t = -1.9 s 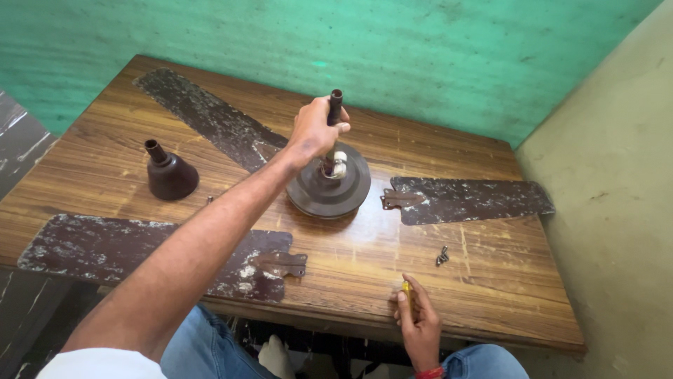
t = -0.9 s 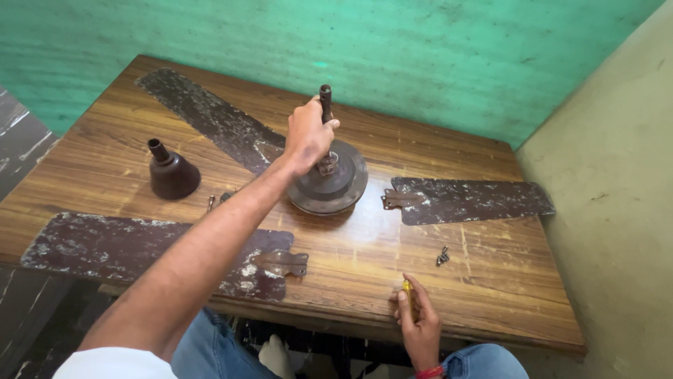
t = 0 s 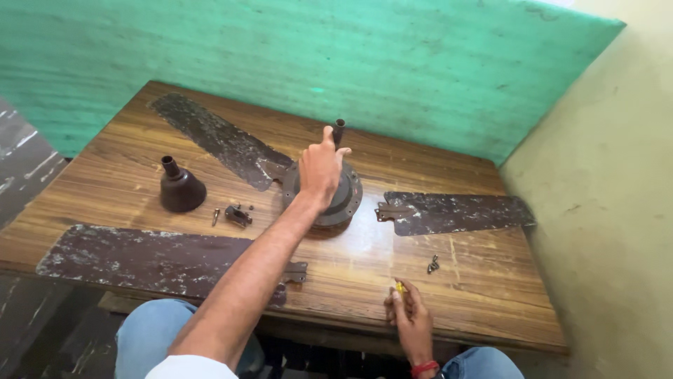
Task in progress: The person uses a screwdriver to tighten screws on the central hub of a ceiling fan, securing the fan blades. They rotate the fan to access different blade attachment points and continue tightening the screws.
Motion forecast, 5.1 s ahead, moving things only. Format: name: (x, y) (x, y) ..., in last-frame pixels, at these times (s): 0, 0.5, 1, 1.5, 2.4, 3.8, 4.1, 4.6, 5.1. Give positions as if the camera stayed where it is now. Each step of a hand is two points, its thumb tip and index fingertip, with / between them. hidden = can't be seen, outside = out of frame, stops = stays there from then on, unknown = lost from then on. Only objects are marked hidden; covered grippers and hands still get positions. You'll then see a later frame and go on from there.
ceiling fan motor hub with downrod: (330, 196) (323, 195) (325, 178) (334, 170) (331, 176) (339, 176) (337, 179) (340, 173) (335, 186)
worn brown fan blade: (455, 214) (455, 214) (455, 214) (457, 200) (444, 200) stops
left hand: (348, 148)/(331, 136) (351, 151)/(333, 139) (344, 167)/(343, 149) (345, 202)/(337, 151) (345, 208)/(336, 162) (360, 204)/(341, 164) (355, 207)/(341, 166) (348, 204)/(343, 163) (356, 224)/(362, 208)
right hand: (395, 296)/(396, 279) (397, 285)/(396, 283) (386, 254)/(389, 258) (402, 209)/(402, 187) (382, 209)/(383, 192) (377, 204)/(377, 184) stops

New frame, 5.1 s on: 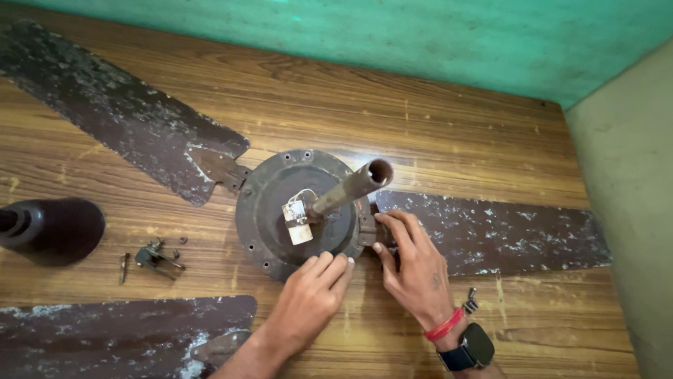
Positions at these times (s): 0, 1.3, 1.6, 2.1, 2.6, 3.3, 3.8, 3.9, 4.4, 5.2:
yellow screwdriver: hidden hidden hidden hidden hidden hidden hidden hidden (515, 287) (486, 270)
small metal screw: hidden hidden hidden hidden hidden hidden hidden hidden (481, 292) (447, 259)
left hand: (338, 287)/(348, 259) (343, 281)/(354, 249) (341, 282)/(353, 244) (343, 282)/(353, 244) (344, 282)/(352, 243) (345, 279)/(354, 240) stops
right hand: (376, 246)/(379, 215) (372, 246)/(373, 209) (370, 247)/(372, 210) (370, 244)/(369, 208) (370, 242)/(370, 207) (370, 244)/(372, 208) (373, 245)/(377, 207) (388, 245)/(390, 215) (484, 290)/(494, 287) (459, 269)/(452, 254)

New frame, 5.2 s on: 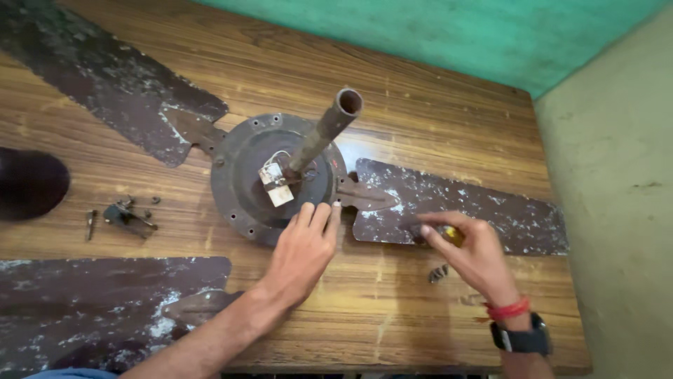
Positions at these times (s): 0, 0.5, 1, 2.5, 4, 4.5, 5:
yellow screwdriver: (451, 234) (383, 198) (374, 194) stops
small metal screw: (416, 224) (346, 180) (338, 180) stops
left hand: (320, 239)/(333, 201) (323, 241)/(333, 207) (320, 249)/(330, 219) (324, 247)/(331, 213) (323, 248)/(332, 213) stops
right hand: (426, 233)/(422, 220) (356, 189)/(354, 174) (351, 185)/(348, 175) (346, 187)/(346, 177) (345, 186)/(345, 174) (346, 187)/(348, 175) (347, 187)/(352, 179)

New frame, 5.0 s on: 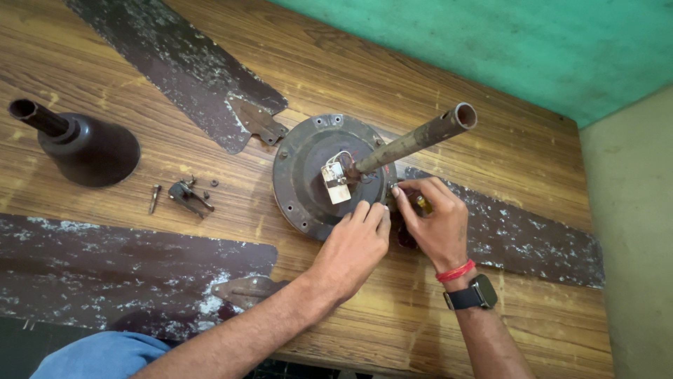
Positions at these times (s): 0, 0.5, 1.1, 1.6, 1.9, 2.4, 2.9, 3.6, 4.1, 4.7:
yellow screwdriver: (422, 203) (422, 202) (450, 196) (439, 182) (432, 182) (427, 183) (426, 182) (419, 182) stops
right hand: (398, 191)/(403, 184) (397, 190)/(400, 179) (464, 187)/(473, 155) (446, 184)/(469, 153) (434, 184)/(458, 165) (429, 182)/(453, 168) (426, 182)/(451, 167) (430, 189)/(447, 163) (425, 189)/(441, 172) (427, 187)/(441, 173)

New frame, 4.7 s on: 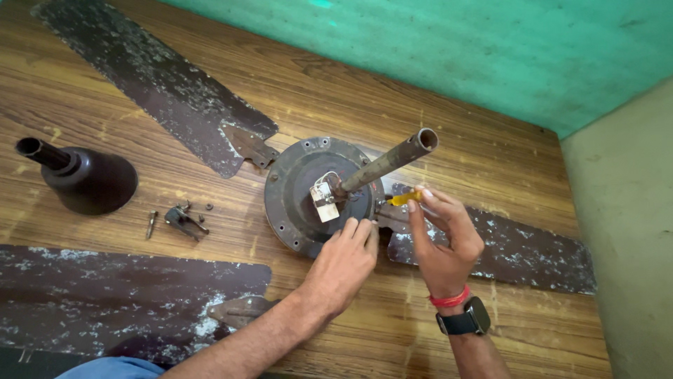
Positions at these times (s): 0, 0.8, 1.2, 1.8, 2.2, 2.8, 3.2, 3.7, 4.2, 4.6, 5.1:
left hand: (348, 268)/(367, 228) (348, 266)/(366, 229) (346, 266)/(366, 230) (349, 265)/(367, 228) (348, 266)/(366, 229) (347, 267)/(367, 229) (349, 265)/(366, 231) (348, 265)/(366, 231) (344, 266)/(365, 226) (353, 258)/(373, 224) (360, 255)/(374, 224)

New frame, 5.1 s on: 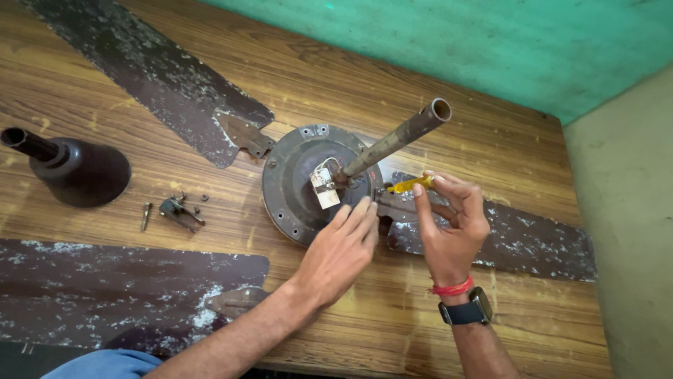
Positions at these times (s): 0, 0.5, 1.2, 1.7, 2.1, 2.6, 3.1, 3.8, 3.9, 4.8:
left hand: (359, 246)/(372, 214) (362, 251)/(377, 209) (358, 254)/(378, 210) (359, 250)/(378, 211) (355, 261)/(377, 210) (352, 268)/(377, 211) (350, 262)/(377, 210) stops

